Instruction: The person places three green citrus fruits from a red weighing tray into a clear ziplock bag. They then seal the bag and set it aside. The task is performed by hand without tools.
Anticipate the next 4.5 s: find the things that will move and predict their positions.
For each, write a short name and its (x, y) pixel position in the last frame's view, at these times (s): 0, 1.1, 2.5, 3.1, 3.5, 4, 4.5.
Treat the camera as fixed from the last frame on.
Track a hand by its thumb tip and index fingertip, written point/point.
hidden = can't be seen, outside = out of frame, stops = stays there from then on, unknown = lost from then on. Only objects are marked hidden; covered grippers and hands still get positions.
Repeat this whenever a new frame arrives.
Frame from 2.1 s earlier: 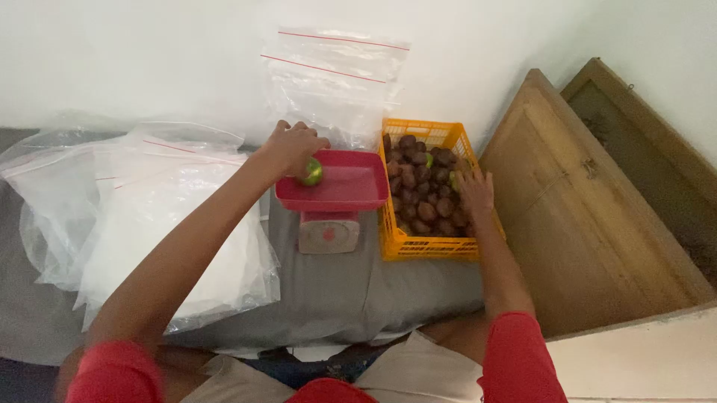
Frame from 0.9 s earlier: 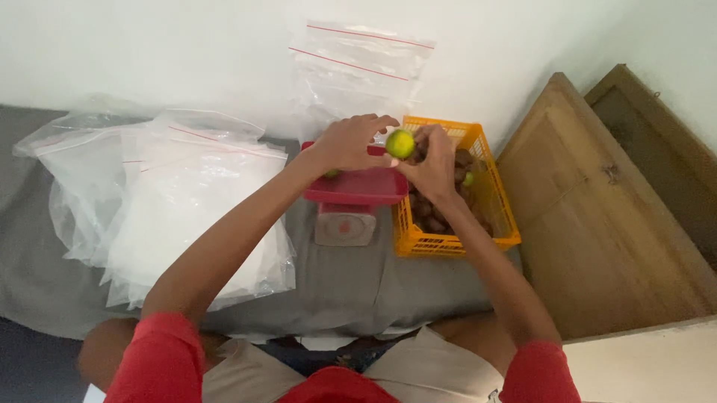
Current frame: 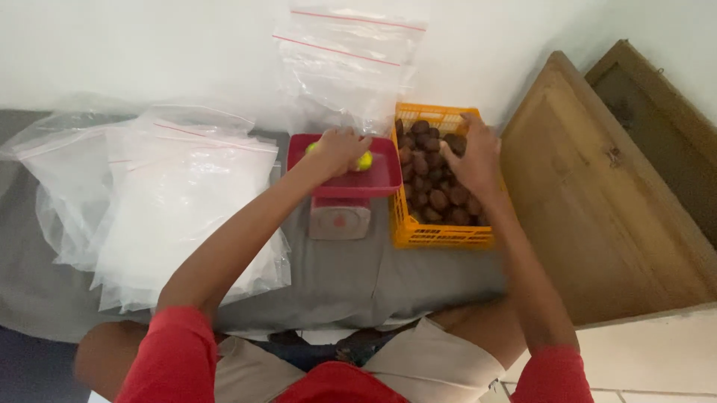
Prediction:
green and yellow citrus fruit: hidden hidden (440, 132) (440, 132) (437, 128) (434, 116) (389, 133)
left hand: (356, 166)/(366, 139) (350, 160)/(369, 144) (338, 128)/(348, 118) (348, 129)/(353, 123) (349, 130)/(358, 119) (355, 135)/(368, 112) (401, 155)/(394, 121)
right hand: (444, 142)/(464, 116) (446, 153)/(446, 146) (454, 164)/(442, 138) (453, 161)/(439, 130) (435, 133)/(439, 115) (448, 108)/(449, 112) (402, 108)/(386, 135)

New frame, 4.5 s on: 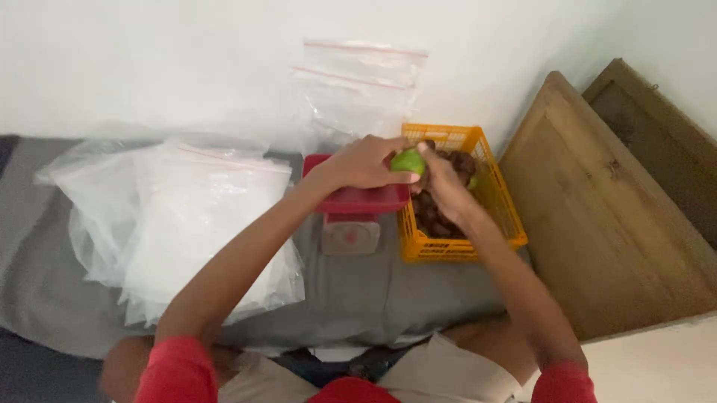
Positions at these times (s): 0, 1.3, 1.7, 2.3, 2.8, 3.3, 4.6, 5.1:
green and yellow citrus fruit: (408, 163) (368, 200) stops
clear ziplock bag: (211, 240) (211, 240) (211, 240) (211, 240) (201, 259) (223, 303) (228, 253) (241, 287)
left hand: (419, 182)/(412, 153) (364, 210)/(372, 181) (317, 179)/(322, 168) (259, 254)/(243, 238) (201, 247)/(204, 234) (149, 300)/(180, 286) (115, 218)/(109, 235) (178, 376)/(152, 346)
right hand: (419, 142)/(405, 165) (448, 212)/(457, 200) (446, 216)/(455, 203) (444, 217)/(453, 209) (459, 211)/(464, 199) (345, 319)/(352, 249) (340, 229)/(332, 224) (336, 301)/(330, 296)

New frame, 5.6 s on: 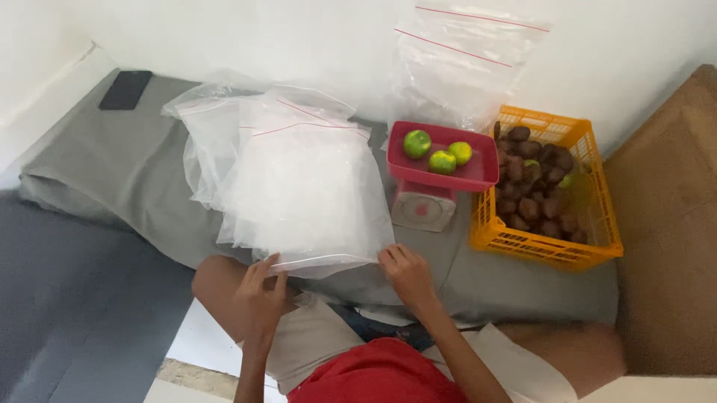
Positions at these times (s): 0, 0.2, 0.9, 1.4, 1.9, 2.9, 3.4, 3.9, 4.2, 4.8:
clear ziplock bag: (322, 209) (334, 212) (342, 215) (352, 218) (349, 215) (358, 230) (356, 223) (362, 220) (359, 223) (360, 233)
left hand: (281, 268)/(276, 255) (284, 268)/(281, 255) (289, 269)/(279, 257) (303, 246)/(301, 239) (288, 219)/(301, 217) (288, 245)/(288, 252) (303, 257)/(296, 249) (306, 253)/(302, 241) (307, 252)/(298, 242) (304, 254)/(294, 238)
right hand: (383, 256)/(383, 258) (368, 277)/(388, 271) (405, 268)/(410, 256) (411, 252)/(412, 237) (414, 232)/(409, 227) (423, 250)/(422, 258) (419, 264)/(422, 252) (422, 242)/(430, 236) (419, 244)/(426, 236) (422, 251)/(426, 237)

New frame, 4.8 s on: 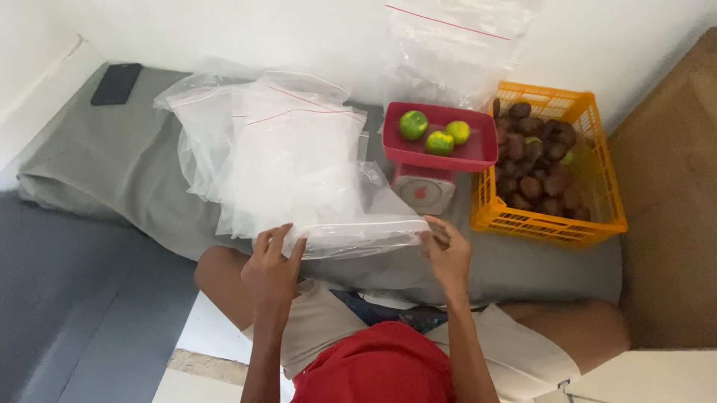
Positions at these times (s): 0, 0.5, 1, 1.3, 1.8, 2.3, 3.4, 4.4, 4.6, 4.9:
clear ziplock bag: (358, 217) (358, 209) (361, 226) (367, 225) (365, 226) (347, 211) (360, 212) (370, 236) (370, 241) (359, 243)
left hand: (303, 240)/(292, 225) (300, 232)/(296, 225) (299, 232)/(305, 233) (293, 232)/(300, 237) (289, 236)/(290, 232) (288, 247)/(272, 234) (314, 244)/(312, 239) (307, 248)/(311, 253) (309, 253)/(313, 258) (304, 260)/(303, 271)
right hand: (422, 232)/(426, 218) (426, 232)/(424, 226) (425, 232)/(421, 220) (438, 240)/(433, 238) (436, 245)/(434, 244) (417, 241)/(419, 231) (415, 234)/(414, 225) (433, 242)/(430, 249) (432, 245)/(426, 255) (407, 258)/(418, 235)

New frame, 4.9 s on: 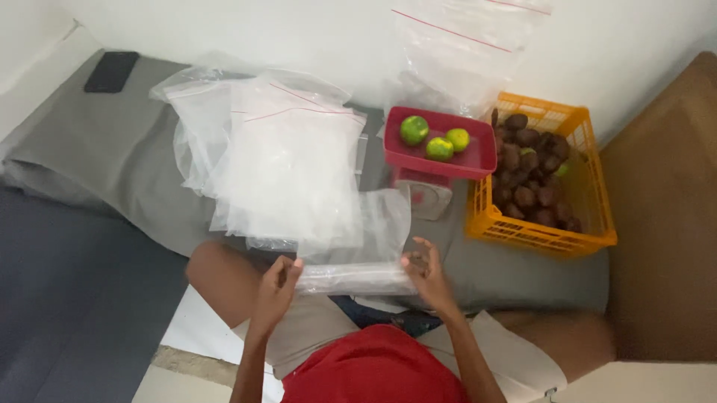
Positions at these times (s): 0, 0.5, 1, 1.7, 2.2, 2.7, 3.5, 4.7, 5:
clear ziplock bag: (356, 246) (358, 242) (363, 233) (358, 220) (366, 220) (368, 231) (366, 257) (369, 256) (374, 244)
left hand: (300, 262)/(298, 272) (305, 267)/(310, 253) (320, 279)/(306, 235) (308, 261)/(294, 246) (313, 259)/(312, 248) (315, 249)/(321, 248) (298, 249)/(305, 250) (316, 271)/(309, 253) (321, 272)/(323, 248)
right hand: (404, 263)/(414, 240) (400, 265)/(407, 235) (414, 270)/(425, 226) (417, 254)/(425, 239) (424, 251)/(426, 236) (426, 247)/(423, 239) (424, 257)/(423, 266) (419, 273)/(414, 256) (432, 271)/(430, 244)

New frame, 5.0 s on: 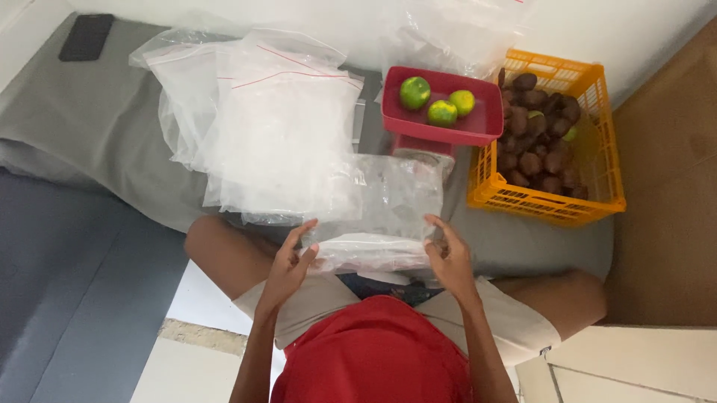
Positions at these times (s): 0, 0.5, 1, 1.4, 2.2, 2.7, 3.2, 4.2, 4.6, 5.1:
clear ziplock bag: (371, 217) (366, 207) (372, 213) (372, 212) (376, 218) (376, 242) (374, 232) (375, 228) (376, 218) (379, 212)
left hand: (316, 247)/(317, 222) (316, 243)/(301, 208) (327, 249)/(311, 215) (320, 238)/(305, 227) (321, 234)/(322, 231) (309, 231)/(320, 234) (312, 231)/(307, 248) (330, 247)/(323, 223) (329, 253)/(313, 208) (322, 236)/(309, 222)
right hand: (431, 243)/(429, 215) (415, 245)/(431, 200) (426, 236)/(440, 212) (423, 233)/(438, 216) (425, 233)/(423, 225) (442, 237)/(432, 239) (436, 233)/(429, 244) (429, 240)/(436, 220) (421, 254)/(443, 211) (431, 239)/(447, 210)

